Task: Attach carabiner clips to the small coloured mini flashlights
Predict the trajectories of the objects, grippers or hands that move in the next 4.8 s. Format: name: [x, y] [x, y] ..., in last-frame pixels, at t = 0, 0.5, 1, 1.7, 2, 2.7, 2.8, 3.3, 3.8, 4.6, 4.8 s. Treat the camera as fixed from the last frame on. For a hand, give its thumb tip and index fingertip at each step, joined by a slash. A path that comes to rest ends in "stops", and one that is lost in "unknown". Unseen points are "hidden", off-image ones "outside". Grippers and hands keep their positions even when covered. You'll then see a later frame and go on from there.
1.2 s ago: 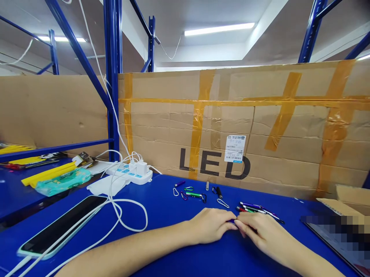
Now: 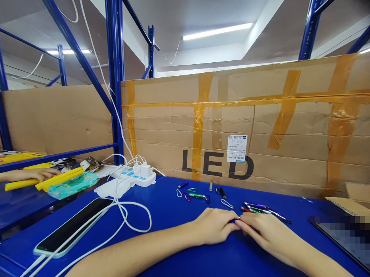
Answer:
purple mini flashlight: hidden hidden [229, 211] [227, 208] [225, 204] [217, 195] [217, 195] [223, 212] [211, 201] [209, 193] [206, 193]
left hand: [239, 226]/[239, 226] [238, 225]/[240, 225] [233, 213]/[236, 216] [230, 209]/[230, 212] [227, 205]/[227, 210] [220, 195]/[219, 206] [220, 196]/[219, 205] [228, 213]/[222, 218] [217, 197]/[209, 206] [213, 206]/[209, 197] [213, 205]/[207, 196]
right hand: [237, 219]/[244, 235] [236, 216]/[244, 233] [240, 206]/[248, 219] [242, 210]/[245, 221] [244, 206]/[246, 215] [252, 207]/[247, 208] [248, 210]/[243, 211] [238, 212]/[233, 197] [235, 216]/[230, 202] [234, 220]/[229, 224] [234, 220]/[229, 223]

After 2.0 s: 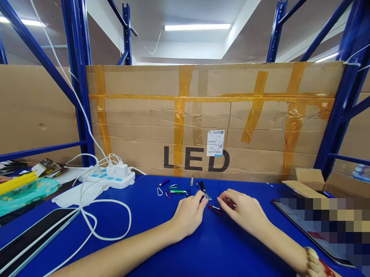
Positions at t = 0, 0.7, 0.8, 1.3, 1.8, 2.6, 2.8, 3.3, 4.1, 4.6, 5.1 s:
purple mini flashlight: [203, 198] [196, 190] [196, 189] [202, 206] [191, 196] [189, 188] [186, 189] [200, 196] [200, 198] [202, 200] [202, 201]
purple carabiner clip: [168, 195] [168, 195] [168, 195] [168, 195] [168, 195] [168, 195] [168, 195] [168, 195] [168, 195] [210, 215] [213, 215]
left hand: [206, 199]/[205, 203] [199, 189]/[199, 200] [199, 190]/[199, 199] [206, 206]/[201, 211] [197, 192]/[189, 202] [193, 200]/[190, 193] [193, 200]/[187, 191] [201, 207]/[205, 197] [202, 209]/[203, 206] [207, 211]/[203, 208] [208, 206]/[204, 208]
right hand: [221, 197]/[222, 205] [228, 197]/[223, 199] [224, 201]/[220, 202] [215, 204]/[211, 190] [213, 208]/[208, 195] [211, 212]/[207, 216] [211, 212]/[207, 216] [211, 212]/[208, 215] [212, 211]/[205, 206] [208, 220]/[209, 219] [210, 220]/[212, 216]

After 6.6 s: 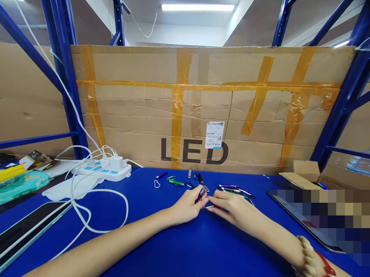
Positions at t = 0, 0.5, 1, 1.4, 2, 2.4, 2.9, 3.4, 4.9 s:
purple mini flashlight: [201, 195] [202, 196] [200, 192] [208, 197] [205, 199] [205, 197] [203, 193] [205, 194] [196, 189]
purple carabiner clip: [209, 206] [209, 210] [210, 203] [214, 185] [212, 189] [211, 190] [211, 191] [211, 194] hidden
left hand: [209, 198]/[204, 202] [210, 200]/[203, 203] [210, 193]/[203, 199] [211, 199]/[212, 200] [211, 200]/[211, 200] [211, 198]/[208, 201] [207, 194]/[207, 196] [207, 197]/[210, 195] [203, 186]/[200, 191]
right hand: [210, 206]/[210, 208] [211, 210]/[210, 213] [211, 201]/[214, 211] [220, 188]/[214, 188] [217, 190]/[211, 190] [216, 191]/[211, 192] [214, 192]/[208, 189] [210, 197]/[204, 185] [212, 189]/[211, 193]

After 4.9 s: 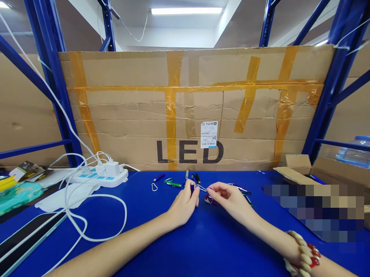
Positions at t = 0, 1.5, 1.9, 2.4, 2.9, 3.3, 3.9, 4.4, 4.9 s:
purple mini flashlight: [193, 189] [197, 196] [196, 195] [195, 196] [194, 196] [193, 195] [193, 195] [194, 197] [191, 193]
purple carabiner clip: hidden [205, 206] [203, 204] [205, 193] [204, 192] [205, 191] stops
left hand: [199, 186]/[197, 192] [202, 197]/[202, 198] [203, 196]/[201, 197] [205, 198]/[200, 194] [206, 201]/[199, 195] [205, 197]/[199, 193] [203, 195]/[199, 192] [205, 199]/[199, 196] [204, 195]/[196, 191]
right hand: [207, 189]/[207, 193] [208, 207]/[206, 211] [208, 203]/[208, 210] [209, 195]/[204, 196] [207, 197]/[202, 197] [208, 195]/[200, 191] [209, 194]/[201, 191] [208, 195]/[202, 197] [209, 192]/[203, 191]

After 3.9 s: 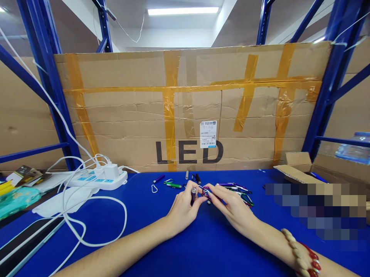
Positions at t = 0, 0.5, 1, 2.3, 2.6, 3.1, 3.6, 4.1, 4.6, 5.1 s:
purple carabiner clip: [206, 192] [205, 194] [207, 192] [204, 192] [204, 191] [211, 208] [213, 213] stops
left hand: [204, 196]/[199, 193] [206, 200]/[199, 197] [205, 196]/[197, 192] [202, 199]/[200, 194] [205, 201]/[202, 195] [199, 194]/[195, 189] [198, 199]/[197, 193] [200, 196]/[199, 192] [204, 192]/[204, 198] [205, 195]/[208, 199]
right hand: [209, 195]/[201, 192] [209, 195]/[203, 198] [209, 193]/[203, 192] [207, 192]/[202, 197] [209, 190]/[202, 191] [211, 200]/[214, 213] [221, 178]/[219, 180] [229, 211]/[238, 210] [236, 224]/[234, 219] [222, 222]/[221, 221]

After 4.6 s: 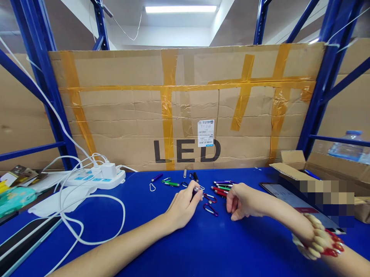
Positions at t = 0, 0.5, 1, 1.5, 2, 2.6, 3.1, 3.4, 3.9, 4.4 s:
purple mini flashlight: [194, 192] [196, 194] [199, 194] [201, 197] [194, 192] [197, 191] [197, 194] [197, 194] [195, 193] [194, 192]
left hand: [201, 189]/[201, 196] [202, 192]/[205, 197] [202, 194]/[204, 197] [203, 199]/[207, 204] [200, 193]/[198, 193] [202, 192]/[200, 193] [203, 194]/[203, 197] [208, 202]/[206, 201] [203, 195]/[208, 198] [192, 181]/[195, 195]
right hand: [232, 220]/[230, 215] [219, 219]/[218, 218] [207, 195]/[201, 191] [205, 199]/[206, 201] [210, 187]/[210, 187] [216, 206]/[214, 204] [215, 203]/[209, 200] [216, 201]/[210, 199] [217, 199]/[212, 198] [215, 217]/[217, 212]

